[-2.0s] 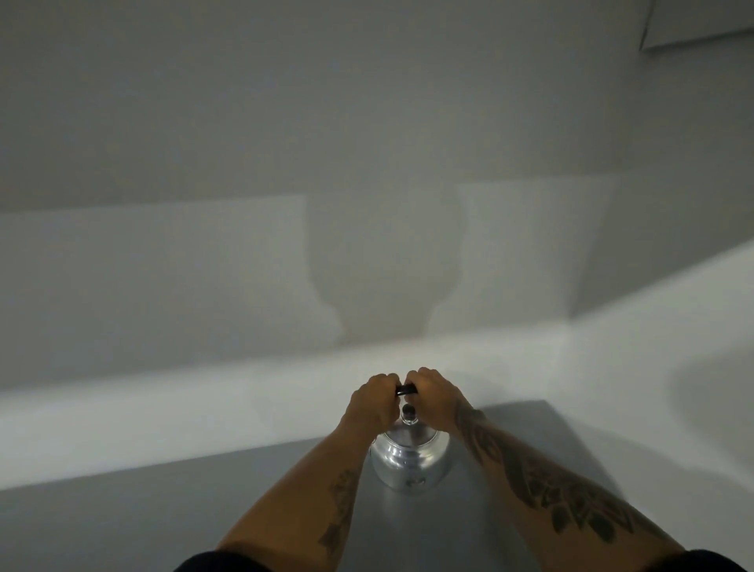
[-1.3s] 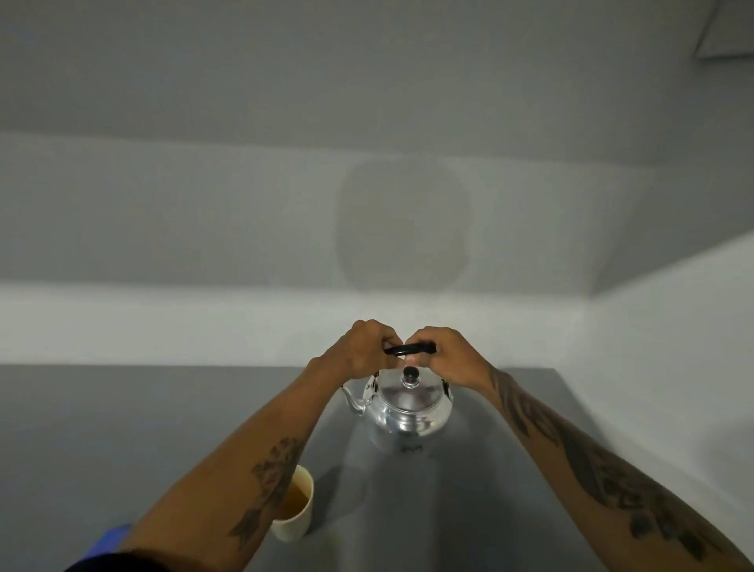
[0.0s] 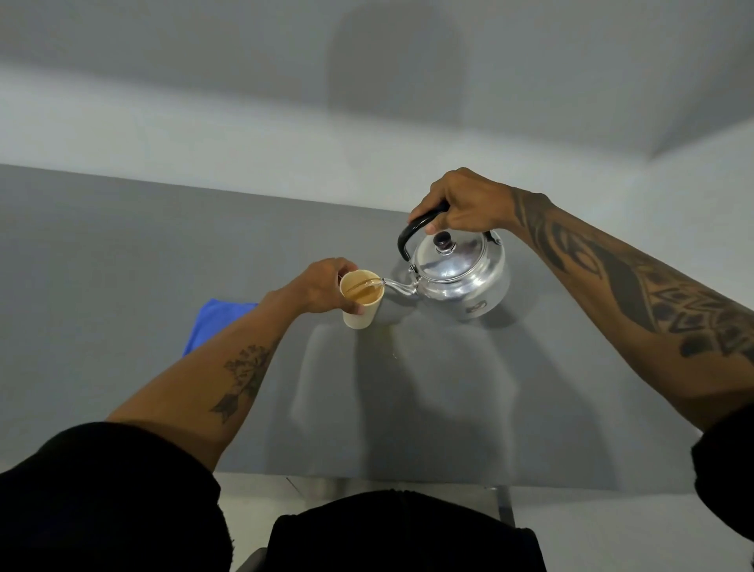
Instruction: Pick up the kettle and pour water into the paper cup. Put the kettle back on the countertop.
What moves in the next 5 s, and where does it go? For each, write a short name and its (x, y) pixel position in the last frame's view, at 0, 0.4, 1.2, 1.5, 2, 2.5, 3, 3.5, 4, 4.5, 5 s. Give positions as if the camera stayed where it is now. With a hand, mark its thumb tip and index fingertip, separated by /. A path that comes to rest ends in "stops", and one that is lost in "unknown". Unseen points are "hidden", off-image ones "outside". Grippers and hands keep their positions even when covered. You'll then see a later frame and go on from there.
silver kettle with black handle: (459, 275) (464, 275) (470, 273) (474, 272) (478, 272) (482, 282) (486, 255) (508, 218) (510, 231) (494, 228) (489, 227)
left hand: (366, 312)/(359, 274) (364, 312)/(358, 275) (364, 312)/(358, 276) (364, 312)/(358, 276) (364, 312)/(357, 276) (365, 301)/(359, 254) (483, 201)/(485, 168) (518, 146)/(518, 141) (524, 178)/(520, 173) (503, 186)/(503, 183) (446, 165)/(445, 134)
right hand: (428, 231)/(410, 220) (431, 230)/(414, 218) (432, 227)/(416, 216) (436, 227)/(420, 216) (472, 236)/(460, 214) (467, 222)/(453, 214) (511, 189)/(513, 187) (537, 140)/(540, 140) (540, 177)/(538, 175) (520, 184)/(518, 183) (480, 175)/(479, 146)

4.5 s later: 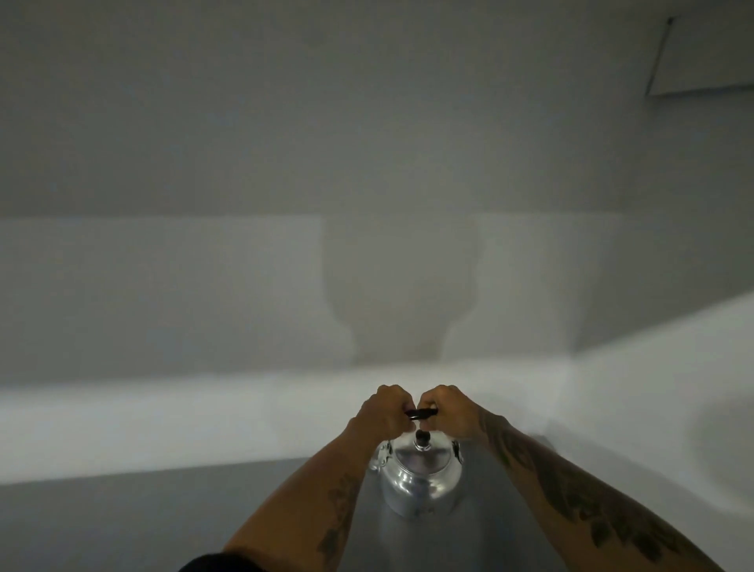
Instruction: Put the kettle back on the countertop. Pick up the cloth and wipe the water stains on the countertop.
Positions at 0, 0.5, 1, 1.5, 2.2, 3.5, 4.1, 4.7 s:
left hand: (410, 429)/(411, 421) (312, 449)/(310, 401) outside outside outside outside outside outside
right hand: (429, 425)/(428, 422) (368, 437)/(367, 391) outside outside outside outside outside outside

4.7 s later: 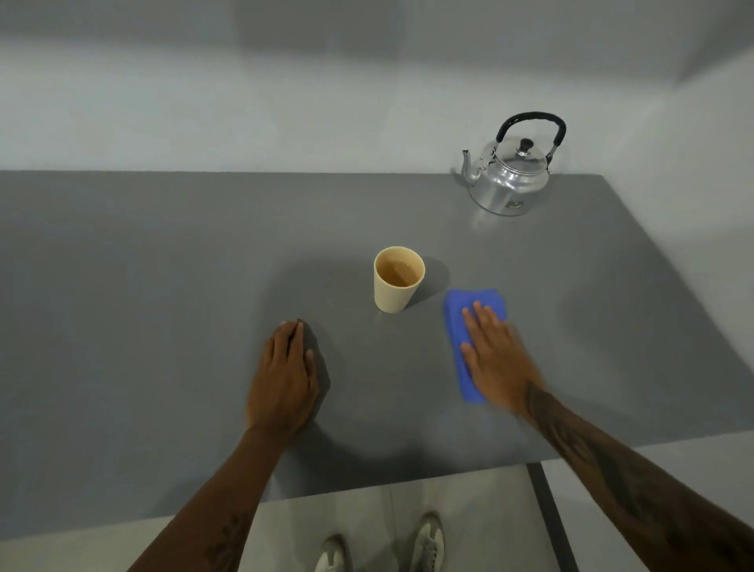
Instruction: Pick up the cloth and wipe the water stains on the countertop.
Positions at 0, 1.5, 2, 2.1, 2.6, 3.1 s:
folded blue cloth: (477, 343) (476, 315) (475, 317) (479, 316) (458, 319) (283, 369)
left hand: (305, 353)/(293, 330) (484, 341)/(477, 328) (480, 348)/(468, 330) (480, 348)/(459, 326) (464, 353)/(440, 343) (295, 420)/(263, 397)
right hand: (468, 340)/(473, 318) (475, 278)/(475, 259) (468, 285)/(477, 282) (475, 284)/(490, 282) (471, 294)/(465, 288) (285, 320)/(284, 316)

